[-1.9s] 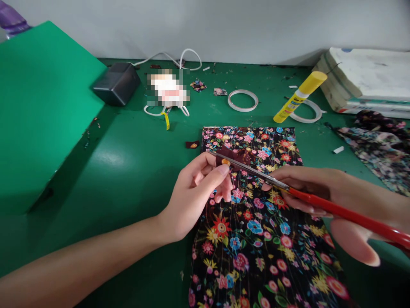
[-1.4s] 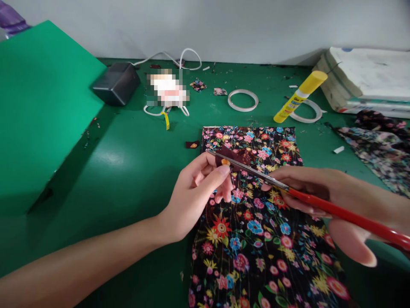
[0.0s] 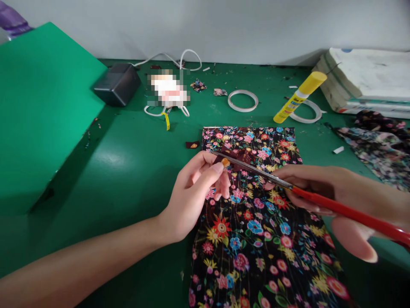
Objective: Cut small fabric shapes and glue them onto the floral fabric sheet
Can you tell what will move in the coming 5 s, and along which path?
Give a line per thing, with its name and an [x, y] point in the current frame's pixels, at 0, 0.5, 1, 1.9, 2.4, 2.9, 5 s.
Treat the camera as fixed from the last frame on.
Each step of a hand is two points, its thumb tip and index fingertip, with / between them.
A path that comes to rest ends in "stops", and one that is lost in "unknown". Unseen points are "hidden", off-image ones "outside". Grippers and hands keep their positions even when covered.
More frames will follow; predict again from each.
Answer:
right hand: [322, 225]/[265, 186] [316, 219]/[262, 180] [318, 219]/[265, 182] [322, 223]/[265, 186] [322, 226]/[263, 185] [319, 228]/[268, 192] [345, 278]/[271, 179]

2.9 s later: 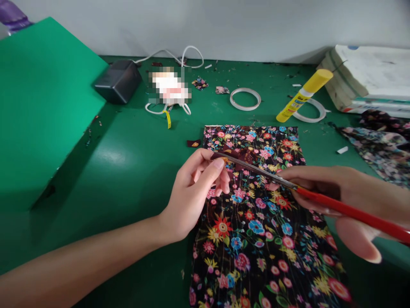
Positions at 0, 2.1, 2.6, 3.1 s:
small maroon fabric piece with orange motif: [224, 159] [230, 166] stops
left hand: [223, 158]/[220, 173] [231, 163]/[224, 179] stops
right hand: [322, 228]/[270, 192] [348, 280]/[273, 179] unknown

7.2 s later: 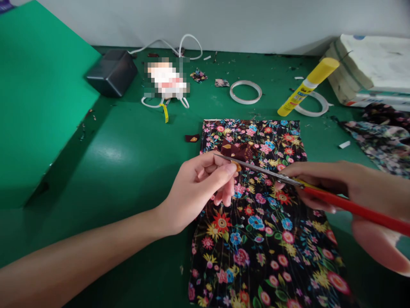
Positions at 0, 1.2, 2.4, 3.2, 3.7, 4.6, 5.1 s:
red-handled scissors: hidden [334, 138] [340, 134] [306, 153] [309, 145] [297, 155] [302, 155]
small maroon fabric piece with orange motif: [238, 168] [252, 206] [237, 130] [270, 184] [274, 190] [271, 193] [267, 177]
left hand: [237, 164]/[229, 181] [254, 212]/[242, 219] [231, 136]/[236, 142] [259, 172]/[260, 192] [266, 191]/[258, 197] [264, 192]/[255, 199] [264, 176]/[251, 184]

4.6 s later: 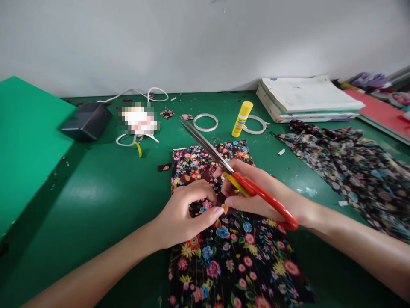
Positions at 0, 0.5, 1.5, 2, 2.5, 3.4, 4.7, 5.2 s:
red-handled scissors: [234, 175] [233, 175] [246, 171] [252, 169] [248, 187] [241, 191] hidden hidden
small maroon fabric piece with orange motif: [224, 207] [219, 194] [198, 177] [195, 176] [186, 173] stops
left hand: [221, 206]/[215, 214] [218, 194]/[212, 201] [204, 182]/[207, 186] [200, 181]/[203, 183] [192, 176]/[195, 181] [196, 177]/[198, 179] stops
right hand: [224, 203]/[218, 181] [222, 203]/[224, 175] unknown

